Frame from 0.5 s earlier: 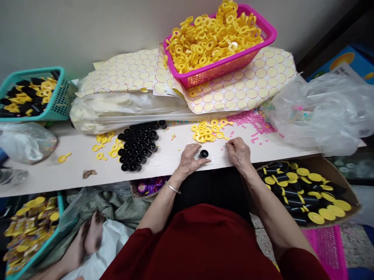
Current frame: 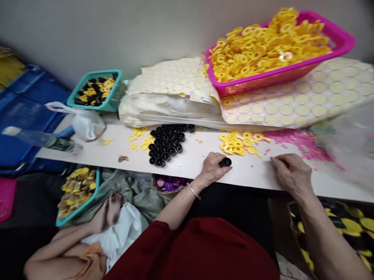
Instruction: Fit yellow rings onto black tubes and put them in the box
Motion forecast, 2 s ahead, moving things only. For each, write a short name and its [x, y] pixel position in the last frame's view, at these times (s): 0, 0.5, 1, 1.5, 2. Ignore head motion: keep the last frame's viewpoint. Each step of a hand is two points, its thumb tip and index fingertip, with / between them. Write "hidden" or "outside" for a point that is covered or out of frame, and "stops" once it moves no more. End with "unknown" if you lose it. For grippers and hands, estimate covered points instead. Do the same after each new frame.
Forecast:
black tube: [226, 162] [205, 156] [202, 159] [207, 162] [214, 166]
black tube: [179, 148] [179, 148] [179, 148] [178, 146] [191, 149]
left hand: [231, 166]/[227, 159] [209, 159]/[207, 153] [206, 161]/[202, 158] [199, 163]/[200, 162] [205, 169]/[207, 158]
right hand: [270, 157]/[273, 159] [257, 162]/[255, 162] [221, 154]/[220, 155] [178, 150]/[179, 147] [210, 169]/[215, 168]

